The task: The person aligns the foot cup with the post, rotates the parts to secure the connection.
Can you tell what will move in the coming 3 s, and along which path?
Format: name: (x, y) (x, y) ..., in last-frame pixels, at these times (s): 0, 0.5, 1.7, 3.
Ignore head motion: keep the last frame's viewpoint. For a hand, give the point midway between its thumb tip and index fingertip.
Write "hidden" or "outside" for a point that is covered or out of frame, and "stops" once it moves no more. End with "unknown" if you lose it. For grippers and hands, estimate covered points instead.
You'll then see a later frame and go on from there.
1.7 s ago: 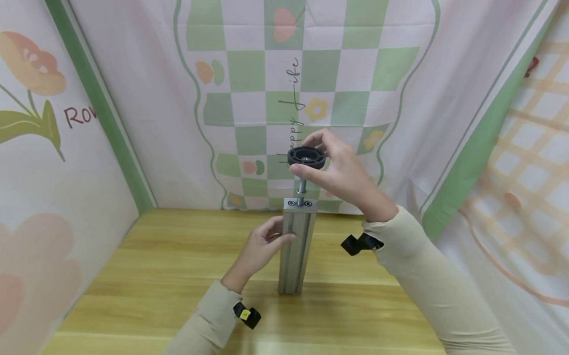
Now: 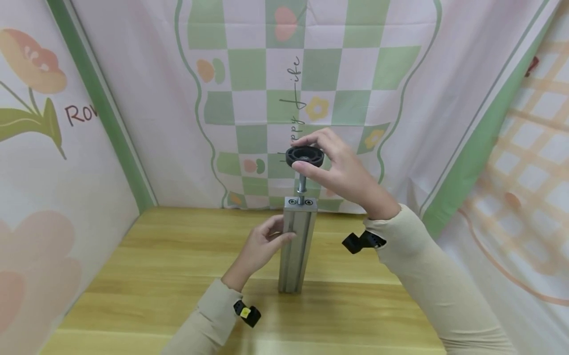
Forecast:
right hand: (307, 156) (308, 153) (318, 155) (325, 149)

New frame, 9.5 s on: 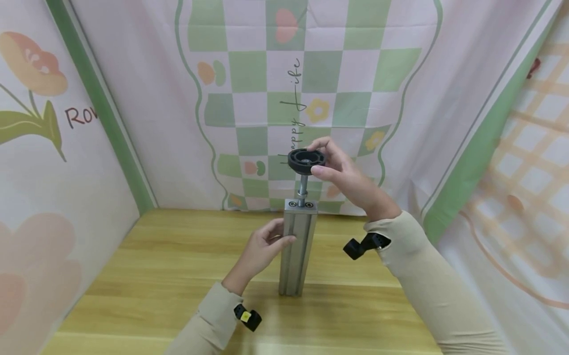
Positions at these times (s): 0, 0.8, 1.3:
right hand: (324, 159) (322, 147) (320, 152)

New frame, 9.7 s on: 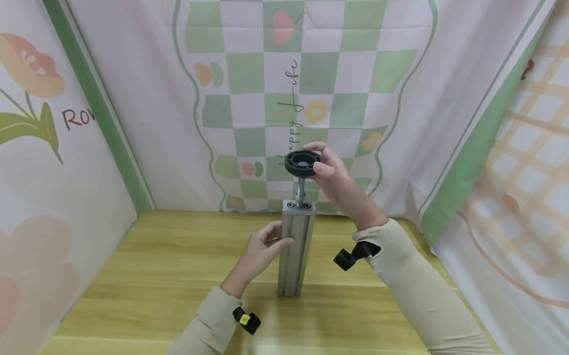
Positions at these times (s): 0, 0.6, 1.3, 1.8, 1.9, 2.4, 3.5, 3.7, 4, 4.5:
right hand: (320, 157) (322, 163) (320, 145) (319, 150) (319, 150) (316, 154) (314, 160) (319, 149) (324, 139) (316, 151)

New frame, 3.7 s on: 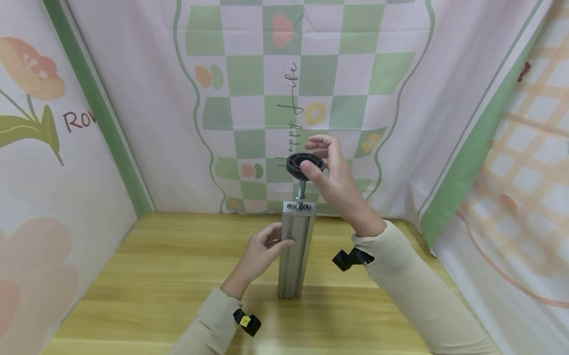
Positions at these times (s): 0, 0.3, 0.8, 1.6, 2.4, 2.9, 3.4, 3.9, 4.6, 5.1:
right hand: (318, 151) (323, 140) (315, 153) (317, 158) (317, 164) (323, 159) (321, 149) (318, 156) (314, 160) (310, 162)

